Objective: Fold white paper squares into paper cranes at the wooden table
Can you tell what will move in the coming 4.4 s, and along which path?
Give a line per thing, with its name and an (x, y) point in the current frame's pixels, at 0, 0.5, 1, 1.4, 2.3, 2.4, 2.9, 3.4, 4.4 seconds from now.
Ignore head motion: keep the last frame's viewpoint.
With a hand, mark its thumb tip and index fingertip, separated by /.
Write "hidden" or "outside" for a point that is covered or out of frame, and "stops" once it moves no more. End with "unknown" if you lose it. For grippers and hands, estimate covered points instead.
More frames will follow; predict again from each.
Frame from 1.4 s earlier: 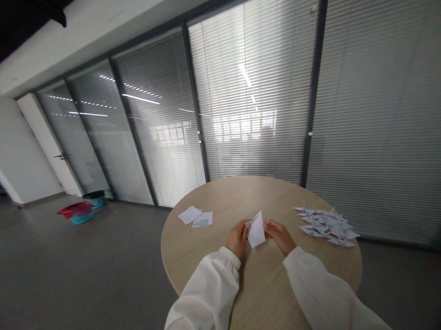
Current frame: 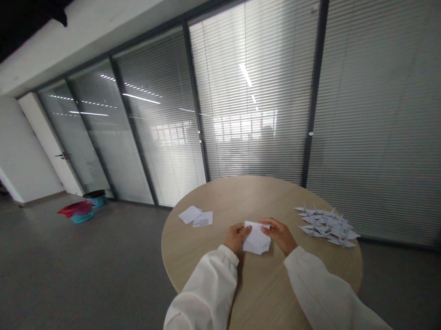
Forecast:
white origami paper: (256, 238) (254, 240) (257, 235) (257, 238) (251, 233) (250, 234) (251, 236) (258, 218) (255, 222)
left hand: (252, 228)/(253, 231) (250, 225)/(250, 233) (248, 221)/(255, 228) (253, 228)/(258, 229) (250, 225)/(251, 225) (250, 226)/(252, 225) (251, 227)/(253, 228) (250, 225)/(252, 217) (252, 227)/(250, 219)
right hand: (262, 229)/(259, 222) (261, 232)/(257, 230) (265, 227)/(262, 225) (263, 229)/(260, 227) (264, 233)/(257, 224) (262, 236)/(257, 229) (260, 236)/(257, 234) (269, 222)/(265, 217) (263, 227)/(265, 215)

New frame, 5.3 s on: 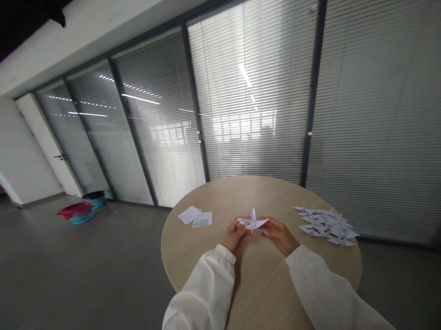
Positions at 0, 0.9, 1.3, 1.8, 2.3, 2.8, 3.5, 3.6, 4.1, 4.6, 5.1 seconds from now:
white origami paper: (253, 222) (255, 219) (256, 220) (255, 220) (254, 221) (254, 224) (252, 222) (252, 223) (254, 231) (255, 228) (255, 227)
left hand: (249, 225)/(249, 218) (252, 228)/(247, 222) (251, 226)/(250, 226) (249, 224)/(249, 225) (248, 226)/(249, 226) (248, 229)/(249, 229) (250, 225)/(249, 222) (249, 224)/(249, 224) (252, 230)/(252, 231) (248, 225)/(247, 216) (250, 228)/(252, 222)
right hand: (264, 231)/(258, 220) (265, 224)/(262, 220) (264, 225)/(262, 221) (264, 225)/(261, 223) (264, 225)/(261, 222) (263, 227)/(260, 226) (261, 228)/(258, 230) (260, 228)/(257, 232) (260, 230)/(257, 224) stops

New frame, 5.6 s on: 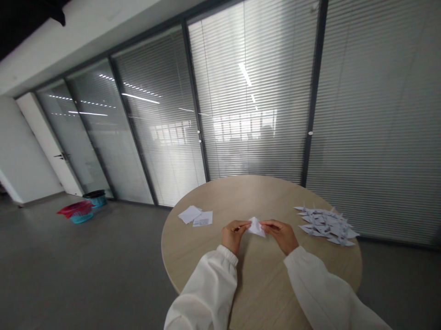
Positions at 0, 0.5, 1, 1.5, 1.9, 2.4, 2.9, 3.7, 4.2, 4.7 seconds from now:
left hand: (249, 225)/(251, 223) (246, 223)/(249, 223) (249, 223)/(250, 223) (250, 223)/(251, 222) (250, 224)/(250, 224) (253, 226)/(253, 228) (251, 226)/(252, 237) (251, 224)/(252, 234) (253, 223)/(256, 233) (250, 221)/(254, 229)
right hand: (263, 226)/(260, 224) (263, 224)/(260, 221) (262, 227)/(258, 220) (262, 227)/(258, 226) (262, 227)/(259, 228) (259, 229)/(258, 235) (259, 227)/(259, 234) (257, 225)/(256, 234) (258, 223)/(253, 228) (254, 222)/(250, 229)

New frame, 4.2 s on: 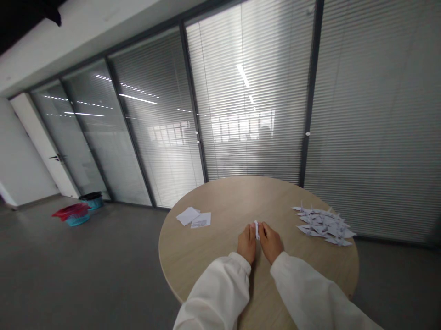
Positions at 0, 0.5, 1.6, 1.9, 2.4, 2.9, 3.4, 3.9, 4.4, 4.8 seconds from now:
left hand: (255, 225)/(258, 235) (252, 223)/(256, 231) (250, 221)/(254, 233) (249, 220)/(248, 234) (247, 220)/(250, 220) (255, 225)/(256, 225) (258, 231)/(257, 222) (260, 234)/(255, 221) (259, 232)/(255, 225) (259, 230)/(252, 223)
right hand: (259, 225)/(255, 230) (256, 223)/(252, 231) (260, 223)/(256, 236) (260, 228)/(255, 221) (262, 222)/(260, 222) (259, 225)/(257, 226) (260, 225)/(259, 224) (263, 224)/(258, 221) (261, 227)/(256, 224) (259, 228)/(256, 226)

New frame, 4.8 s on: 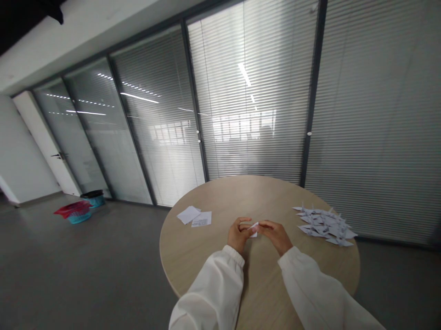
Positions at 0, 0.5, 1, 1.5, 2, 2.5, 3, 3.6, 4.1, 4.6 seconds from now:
left hand: (258, 228)/(251, 221) (258, 229)/(252, 223) (260, 230)/(253, 223) (258, 229)/(250, 223) (255, 226)/(254, 228) (253, 226)/(252, 230) (253, 226)/(251, 229) (247, 222)/(247, 229) (250, 224)/(251, 230) (255, 224)/(256, 229)
right hand: (257, 227)/(254, 225) (258, 225)/(256, 227) (260, 223)/(260, 227) (259, 223)/(257, 229) (259, 223)/(258, 228) (252, 231)/(254, 236) (253, 228)/(255, 234) (251, 229)/(252, 235) (253, 228)/(252, 235) (258, 224)/(257, 233)

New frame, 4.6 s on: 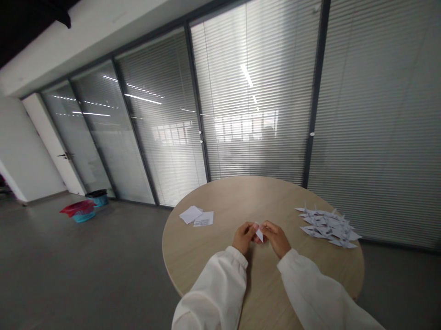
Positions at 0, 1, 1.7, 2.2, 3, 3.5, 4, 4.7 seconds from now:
white origami paper: (259, 233) (250, 226) (249, 228) (250, 228) (255, 231) (258, 230) (253, 223) (256, 227)
left hand: (257, 224)/(259, 230) (248, 220)/(252, 225) (249, 222)/(251, 223) (249, 222)/(252, 222) (253, 223)/(258, 231) (258, 228)/(263, 232) (253, 223)/(254, 233) (253, 225)/(253, 228)
right hand: (260, 224)/(260, 234) (252, 241)/(254, 231) (255, 235)/(252, 232) (254, 234)/(251, 232) (262, 224)/(259, 226) (266, 221)/(265, 222) (258, 226)/(258, 227) (258, 228)/(259, 235)

